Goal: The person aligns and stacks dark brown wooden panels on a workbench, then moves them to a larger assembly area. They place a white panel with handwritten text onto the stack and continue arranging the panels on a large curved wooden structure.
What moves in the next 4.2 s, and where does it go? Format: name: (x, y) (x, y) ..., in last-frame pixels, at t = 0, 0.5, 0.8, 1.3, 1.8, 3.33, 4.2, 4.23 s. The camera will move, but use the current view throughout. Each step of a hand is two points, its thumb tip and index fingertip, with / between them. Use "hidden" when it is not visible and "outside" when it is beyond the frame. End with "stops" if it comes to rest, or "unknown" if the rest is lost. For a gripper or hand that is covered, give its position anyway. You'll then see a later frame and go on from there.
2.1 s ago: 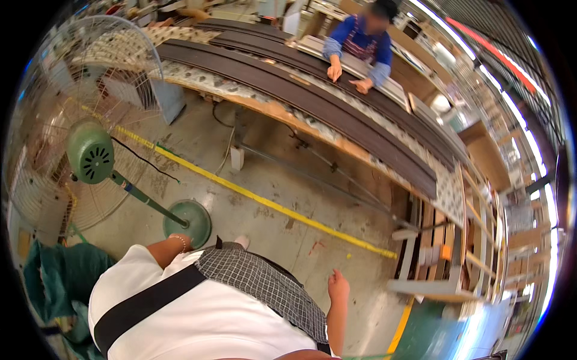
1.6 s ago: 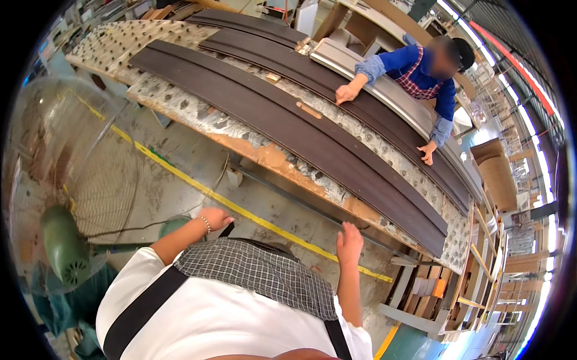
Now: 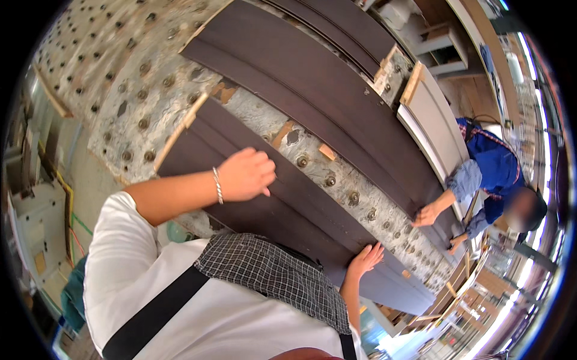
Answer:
short dark brown panel with white labeled back: (338, 25) (338, 25) (334, 7) (356, 12) (354, 66) (308, 336) (263, 343) (254, 340)
long dark brown grooved panel: (293, 220) (336, 237) (336, 237) (336, 237) (336, 237) (336, 237) (353, 221) (351, 221)
left hand: (263, 193)/(266, 178) (343, 55)/(346, 45) (325, 47)/(356, 29) (320, 41)/(359, 33) (269, 99)/(333, 86) (135, 226)/(151, 184) outside outside
right hand: (369, 246)/(379, 243) (386, 253)/(394, 248) (383, 256)/(392, 250) (384, 253)/(392, 248) (369, 184)/(364, 169) (350, 261)/(358, 235) (401, 262)/(407, 258) (401, 261)/(406, 258)

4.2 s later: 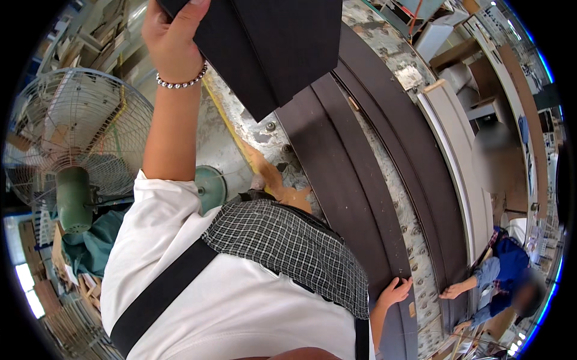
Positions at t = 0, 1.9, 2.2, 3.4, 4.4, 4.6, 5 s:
short dark brown panel with white labeled back: (257, 36) outside outside (296, 5) stops
long dark brown grooved panel: (359, 211) (300, 78) stops
left hand: outside outside (284, 1)/outside (279, 24)/(282, 15) stops
right hand: (398, 276)/(404, 275) outside outside outside outside outside outside

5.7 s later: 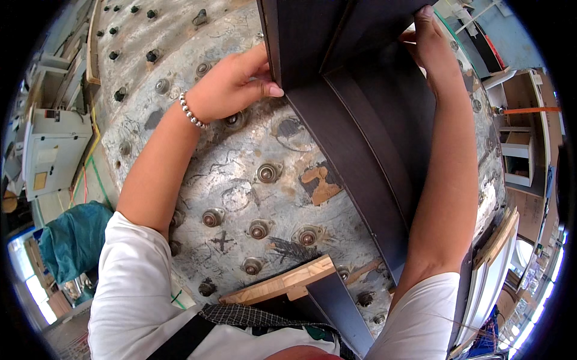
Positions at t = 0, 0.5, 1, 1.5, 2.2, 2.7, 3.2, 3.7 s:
short dark brown panel with white labeled back: (334, 29) (331, 27) (329, 30) (325, 28) (324, 29) (325, 33) (324, 33) (320, 30)
left hand: (274, 92)/(288, 63) (275, 94)/(285, 72) (273, 93)/(287, 66) (270, 92)/(284, 68) (273, 89)/(286, 68) (272, 95)/(285, 71) (273, 96)/(284, 75) (273, 96)/(282, 76)

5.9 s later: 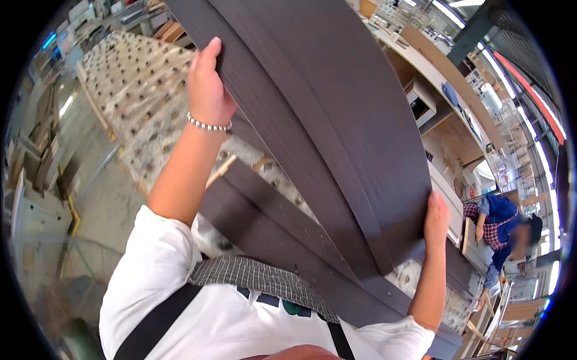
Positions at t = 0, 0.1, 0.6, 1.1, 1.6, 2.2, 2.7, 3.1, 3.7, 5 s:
short dark brown panel with white labeled back: (325, 117) (331, 143) (337, 293) (355, 337) (375, 345) (334, 302) (150, 229) (153, 194) (176, 191) (182, 189)
left hand: (225, 45)/(231, 40) (224, 67)/(232, 61) (291, 312)/(289, 298) (338, 312)/(322, 292) (313, 316)/(300, 303) (228, 325)/(218, 300) (38, 268)/(43, 227) (100, 222)/(96, 194) (149, 206)/(152, 200) (174, 230)/(169, 218)
right hand: (432, 187)/(425, 200) (441, 214)/(433, 225) (418, 294)/(412, 296) (415, 314)/(418, 309) (424, 337)/(432, 328) (409, 306)/(403, 289) (241, 225)/(242, 168) (228, 142)/(219, 132) (237, 159)/(231, 152) (245, 151)/(238, 154)

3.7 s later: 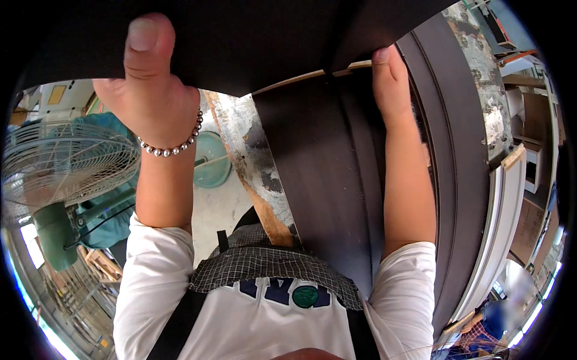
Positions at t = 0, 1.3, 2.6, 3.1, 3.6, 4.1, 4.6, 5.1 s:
short dark brown panel with white labeled back: (225, 31) (251, 39) (258, 47) (249, 45) (248, 46) (245, 35) (249, 37) (244, 40)
left hand: (119, 50)/(157, 37) (207, 97)/(211, 75) (221, 99)/(219, 71) (240, 106)/(237, 97) stops
right hand: (380, 45)/(371, 31) (399, 46)/(379, 42) (397, 46)/(375, 30) (397, 49)/(381, 59) (396, 45)/(379, 52) (392, 48)/(380, 61) stops

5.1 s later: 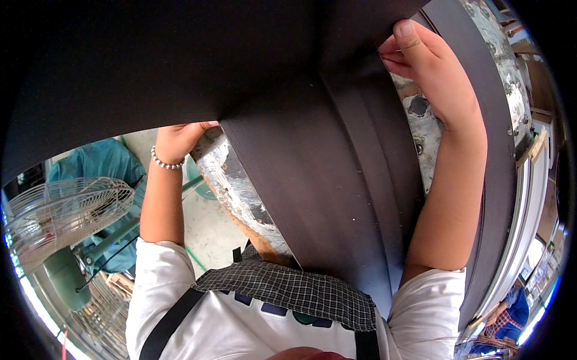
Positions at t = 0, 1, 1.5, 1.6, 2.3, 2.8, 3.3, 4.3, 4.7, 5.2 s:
short dark brown panel with white labeled back: (194, 49) (191, 54) (188, 63) (190, 55) hidden outside outside (454, 312) (469, 305) (476, 291)
left hand: (214, 125)/(211, 117) (215, 123)/(213, 116) (216, 121)/(215, 112) (215, 126)/(212, 112) (215, 131)/(195, 93) (257, 355)/outside outside (469, 320)/(475, 297) (479, 287)/(479, 271) (483, 250)/(482, 232)

